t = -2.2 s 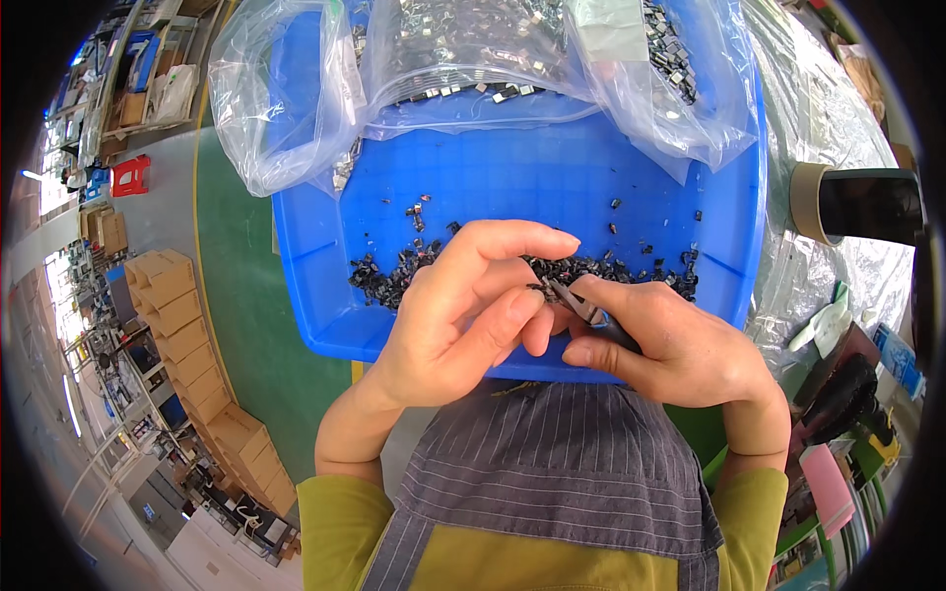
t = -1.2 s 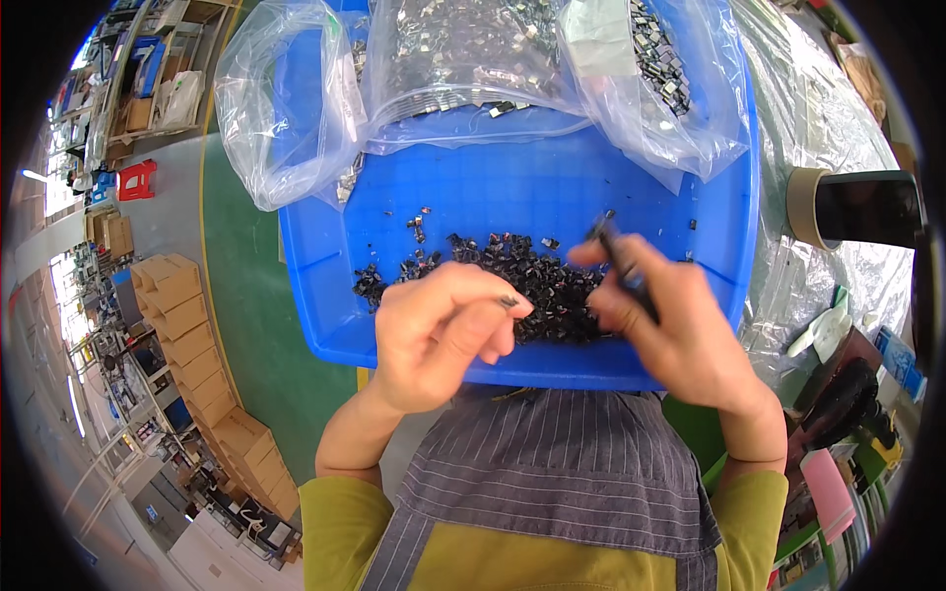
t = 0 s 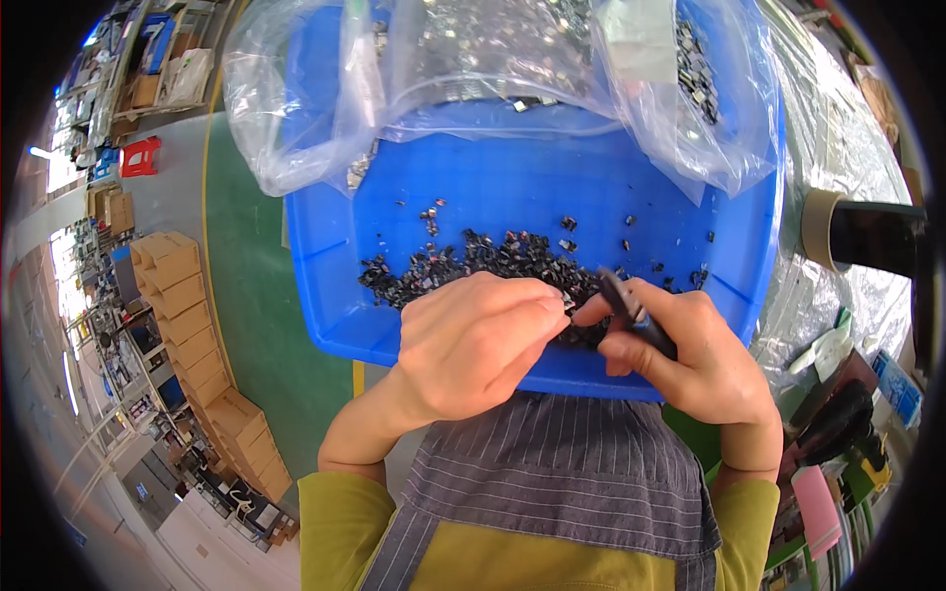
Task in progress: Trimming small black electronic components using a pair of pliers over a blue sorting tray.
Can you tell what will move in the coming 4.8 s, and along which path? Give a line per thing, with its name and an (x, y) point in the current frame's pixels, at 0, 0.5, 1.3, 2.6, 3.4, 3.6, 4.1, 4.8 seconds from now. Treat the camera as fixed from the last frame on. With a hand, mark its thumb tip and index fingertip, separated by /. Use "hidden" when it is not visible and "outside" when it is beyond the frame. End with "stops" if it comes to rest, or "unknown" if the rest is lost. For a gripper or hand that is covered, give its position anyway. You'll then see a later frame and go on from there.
black-handled cutting pliers: (634, 315) (597, 330) (623, 327) (642, 300) (640, 297) (640, 298) (650, 300) (609, 333)
small black electronic component: hidden hidden hidden (583, 270) (594, 283) (595, 284) (605, 279) (557, 305)
left hand: (534, 298)/(544, 290) (486, 245)/(496, 191) (526, 122)/(534, 102) (567, 276)/(582, 216) (576, 290)/(602, 226) (570, 288)/(602, 224) (581, 282)/(614, 223) (548, 306)/(538, 265)
right hand: (608, 343)/(602, 303) (604, 335)/(598, 296) (617, 344)/(606, 298) (622, 317)/(614, 254) (609, 317)/(608, 251) (606, 319)/(608, 251) (616, 312)/(623, 273) (588, 361)/(585, 321)

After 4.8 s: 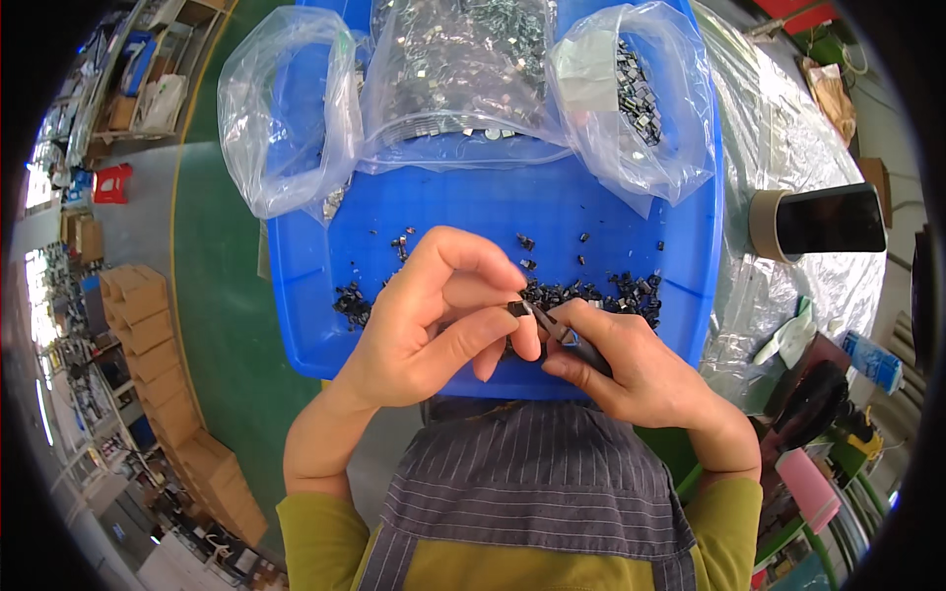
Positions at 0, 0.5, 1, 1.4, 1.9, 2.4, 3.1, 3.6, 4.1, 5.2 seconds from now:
black-handled cutting pliers: (568, 338) (567, 325) (564, 325) (563, 328) (572, 319) (577, 327) (580, 301) (576, 304) (574, 308) (567, 311)
small black electronic component: (517, 309) (522, 294) (526, 294) (527, 294) (531, 286) (542, 305) (514, 278) (515, 287) stops
left hand: (509, 309)/(498, 276) (493, 294)/(499, 267) (506, 294)/(500, 273) (508, 294)/(505, 276) (519, 288)/(519, 273) (524, 294)/(564, 266) (503, 292)/(513, 250) (508, 301)/(518, 255) (512, 310)/(517, 263) (502, 304)/(520, 269)
right hand: (551, 366)/(545, 330) (555, 350)/(549, 315) (550, 357)/(539, 314) (550, 363)/(544, 327) (553, 350)/(560, 317) (555, 356)/(552, 319) (590, 310)/(571, 248) (607, 315)/(571, 248) (581, 328)/(566, 264) (580, 328)/(564, 266)

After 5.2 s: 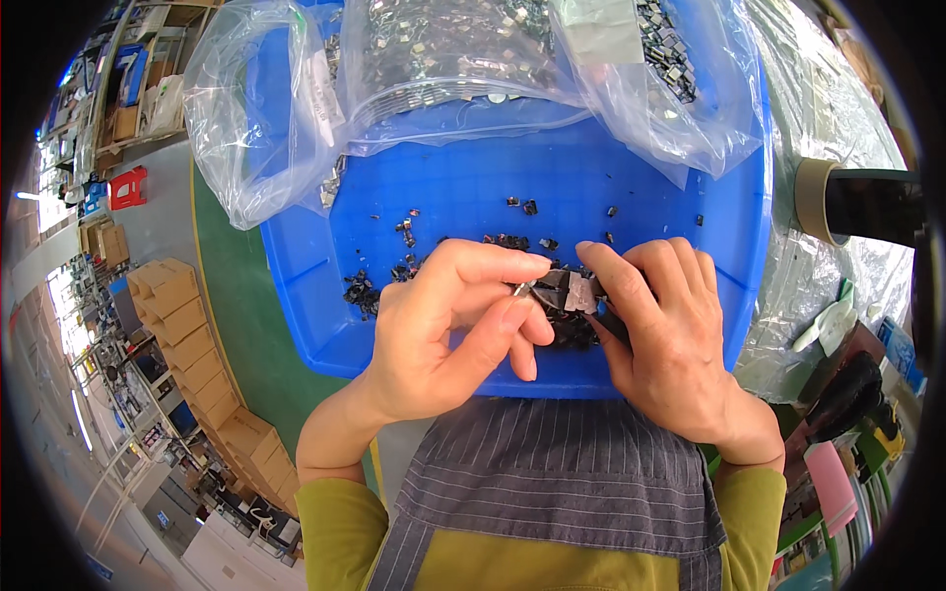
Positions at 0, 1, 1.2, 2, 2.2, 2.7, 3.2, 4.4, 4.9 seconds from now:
black-handled cutting pliers: (593, 300) (589, 298) (590, 300) (587, 317) (589, 318) (589, 317) (653, 279) (677, 260) (622, 291)
left hand: (514, 303)/(533, 263) (514, 302)/(527, 259) (519, 309)/(532, 261) (507, 304)/(528, 260) (505, 307)/(528, 253) (516, 310)/(533, 253) (510, 290)/(538, 248) (514, 90)/(502, 83) (552, 268)/(550, 235)
right hand: (609, 316)/(589, 251) (607, 315)/(587, 242) (608, 304)/(591, 258) (574, 342)/(576, 291) (578, 342)/(577, 296) (579, 339)/(578, 292) (619, 299)/(618, 252) (633, 276)/(629, 224) (608, 307)/(595, 244)

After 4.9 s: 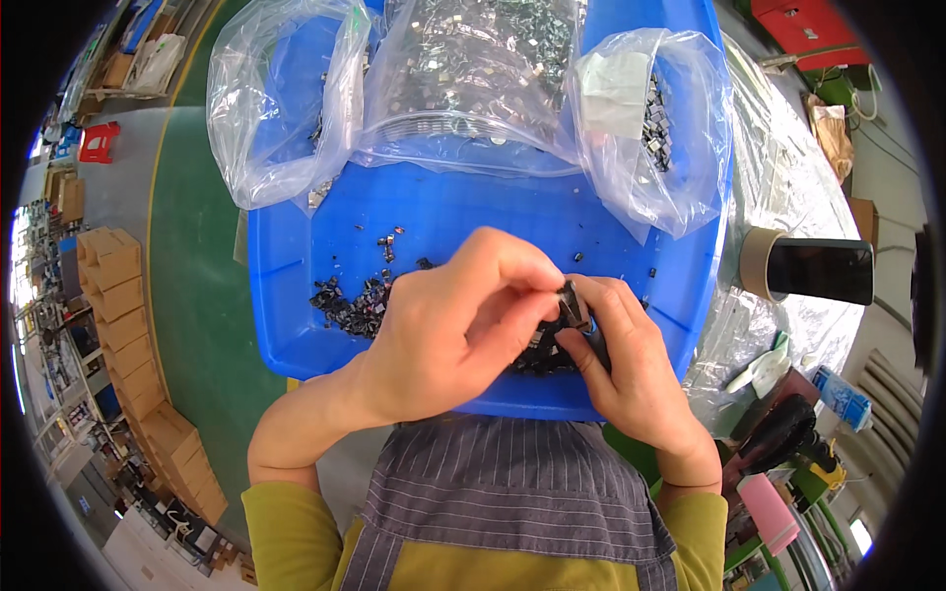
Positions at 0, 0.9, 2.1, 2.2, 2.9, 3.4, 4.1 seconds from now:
black-handled cutting pliers: (582, 325) (595, 320) (589, 345) (589, 347) (564, 349) (560, 342) (562, 340)
small black electronic component: (563, 293) (571, 298) (557, 315) (557, 317) (551, 331) (537, 314) (541, 324)
left hand: (534, 297)/(540, 268) (546, 307)/(553, 282) (546, 314)/(568, 287) (549, 322)/(573, 293) (555, 342)/(567, 310) (521, 296)/(557, 293) (533, 317)/(556, 285)
right hand: (567, 339)/(564, 282) (560, 343)/(559, 271) (560, 352)/(564, 322) (560, 355)/(562, 325) (548, 367)/(548, 333) (541, 384)/(531, 320) (541, 367)/(544, 316)

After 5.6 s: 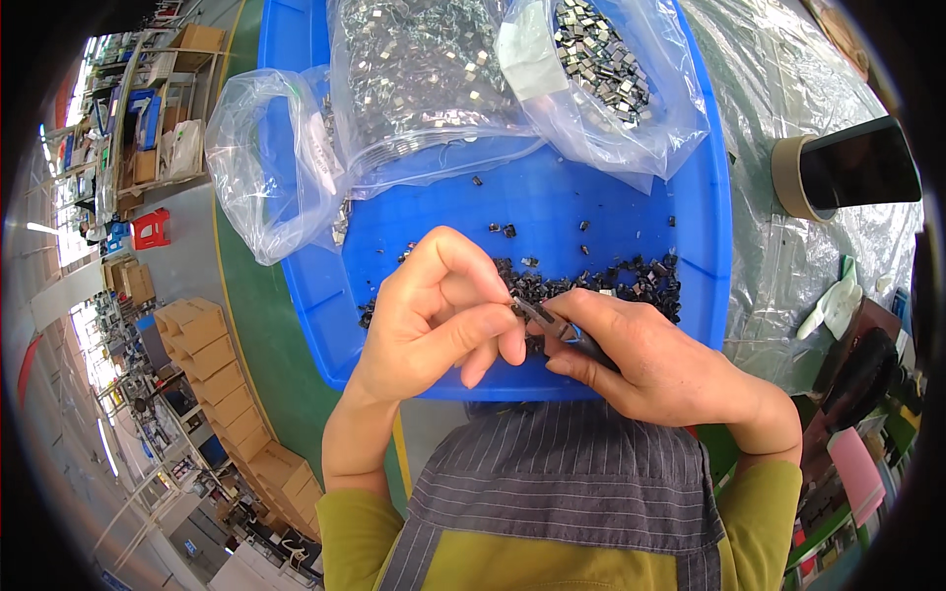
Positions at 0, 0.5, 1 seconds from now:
left hand: (496, 305)/(486, 282) (503, 301)/(491, 280) (516, 306)/(507, 288)

